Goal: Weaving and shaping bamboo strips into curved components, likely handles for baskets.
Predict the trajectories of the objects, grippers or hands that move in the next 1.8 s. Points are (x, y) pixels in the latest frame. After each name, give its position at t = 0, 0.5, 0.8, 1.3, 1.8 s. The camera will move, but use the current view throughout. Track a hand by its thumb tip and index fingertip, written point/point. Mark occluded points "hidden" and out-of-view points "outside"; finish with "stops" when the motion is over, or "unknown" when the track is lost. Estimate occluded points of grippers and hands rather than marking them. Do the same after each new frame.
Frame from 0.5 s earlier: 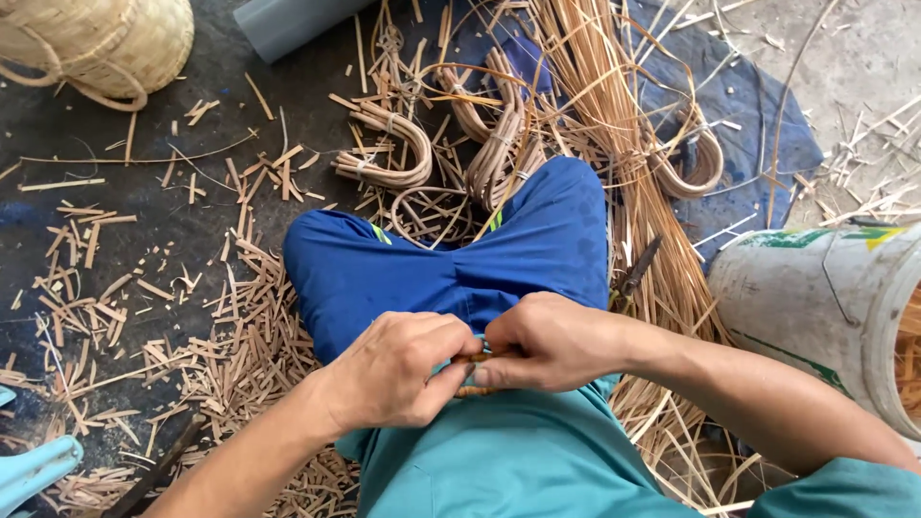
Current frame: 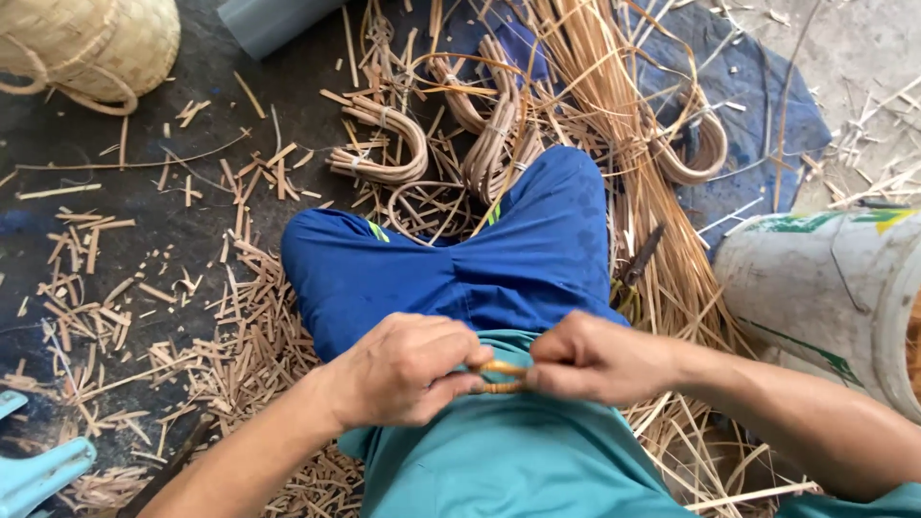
curved bamboo handle wrapped with orange strip: (499, 381) (481, 388) (511, 402) (520, 426) (533, 426)
left hand: (472, 384)/(471, 362) (482, 377)/(481, 364) (506, 406)/(496, 390) (499, 446)/(507, 364) (511, 438)/(515, 359)
right hand: (528, 385)/(569, 385) (498, 390)/(533, 382) (519, 419)/(564, 410) (511, 408)/(496, 397) (519, 414)/(507, 402)

